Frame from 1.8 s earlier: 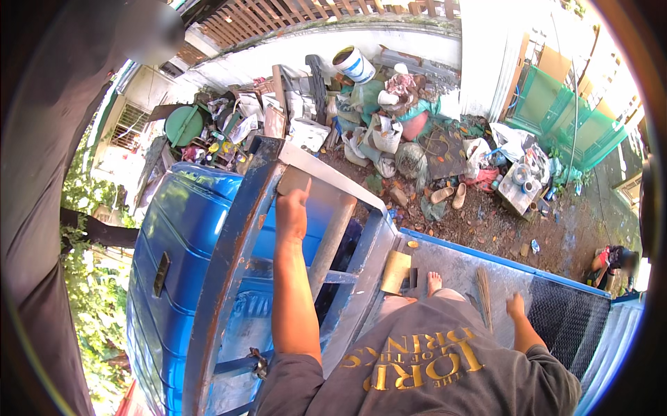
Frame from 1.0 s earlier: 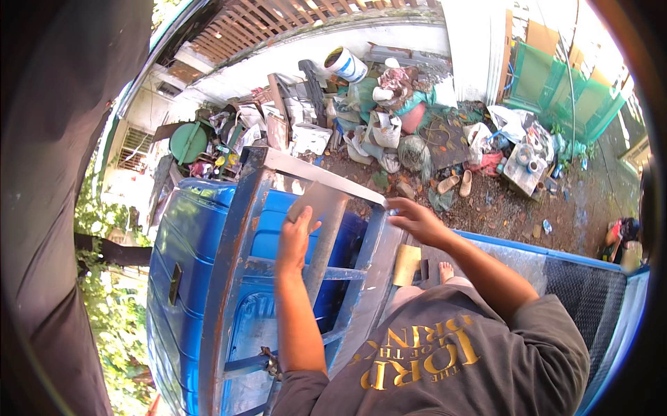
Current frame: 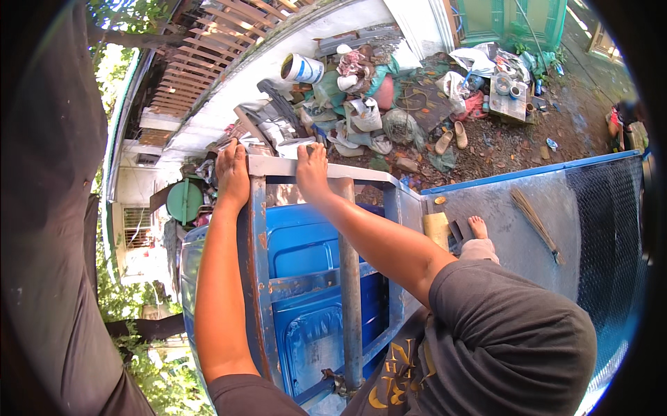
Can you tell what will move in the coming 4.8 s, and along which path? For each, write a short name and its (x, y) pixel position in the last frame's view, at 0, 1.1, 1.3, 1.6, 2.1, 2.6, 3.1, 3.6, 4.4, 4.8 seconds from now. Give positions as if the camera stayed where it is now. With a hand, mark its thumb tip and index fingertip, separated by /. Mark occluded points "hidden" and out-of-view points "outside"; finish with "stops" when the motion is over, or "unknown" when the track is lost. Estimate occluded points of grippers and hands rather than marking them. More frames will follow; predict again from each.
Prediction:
small dark piece of sandpaper: (310, 150) (304, 163) (305, 160) (302, 164) (314, 159) hidden hidden hidden hidden hidden
left hand: (239, 148)/(233, 139) (240, 147)/(230, 140) (240, 146)/(230, 140) (240, 149)/(230, 142) (237, 145)/(228, 138) (236, 147)/(229, 141) (236, 144)/(232, 135) (233, 149)/(231, 141) (216, 160)/(215, 150) (199, 168)/(202, 160)
right hand: (298, 148)/(315, 144) (296, 156)/(315, 158) (296, 157)/(316, 158) (296, 157)/(311, 161) (300, 159)/(318, 159) (257, 191)/(270, 157) (274, 173)/(286, 149) (279, 168)/(292, 157) (350, 192)/(355, 168) (350, 185)/(353, 167)

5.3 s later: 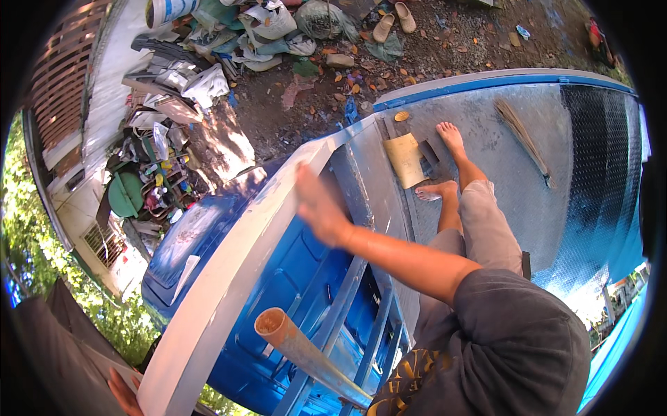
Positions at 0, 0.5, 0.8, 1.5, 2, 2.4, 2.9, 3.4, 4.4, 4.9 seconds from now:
small dark piece of sandpaper: hidden (333, 141) (337, 134) hidden hidden (374, 151) (240, 231) (281, 201) (292, 181) (298, 172)
left hand: outside/(102, 374) outside/(97, 383) (132, 413)/(107, 377) outside/(107, 370) (122, 408)/(98, 365) (129, 412)/(105, 368) outside/(133, 389) (166, 403)/(149, 374) (172, 383)/(153, 361) (187, 396)/(164, 377)
right hand: (303, 193)/(307, 161) (324, 146)/(334, 137) (323, 140)/(335, 132) (288, 264)/(270, 225) (298, 223)/(292, 183) (371, 167)/(363, 154) (287, 252)/(239, 241) (318, 195)/(286, 186) (334, 174)/(308, 164) (306, 173)/(306, 166)

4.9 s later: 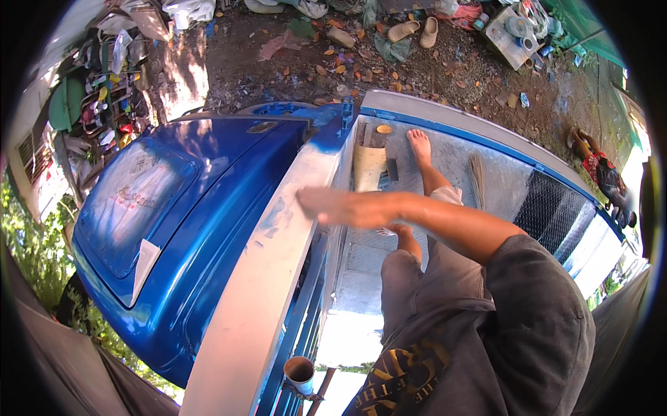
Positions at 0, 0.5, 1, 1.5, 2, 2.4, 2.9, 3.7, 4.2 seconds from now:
small dark piece of sandpaper: (301, 197) (296, 172) (201, 372) outside outside outside outside (514, 188) (539, 191)
left hand: outside/(158, 406) outside outside outside outside outside outside outside (346, 404)/(351, 384)
right hand: (318, 211)/(306, 187) (292, 187)/(291, 169) (228, 382)/(192, 341) outside/(178, 400) outside/(179, 415) outside outside (532, 185)/(520, 176) (543, 192)/(539, 183)

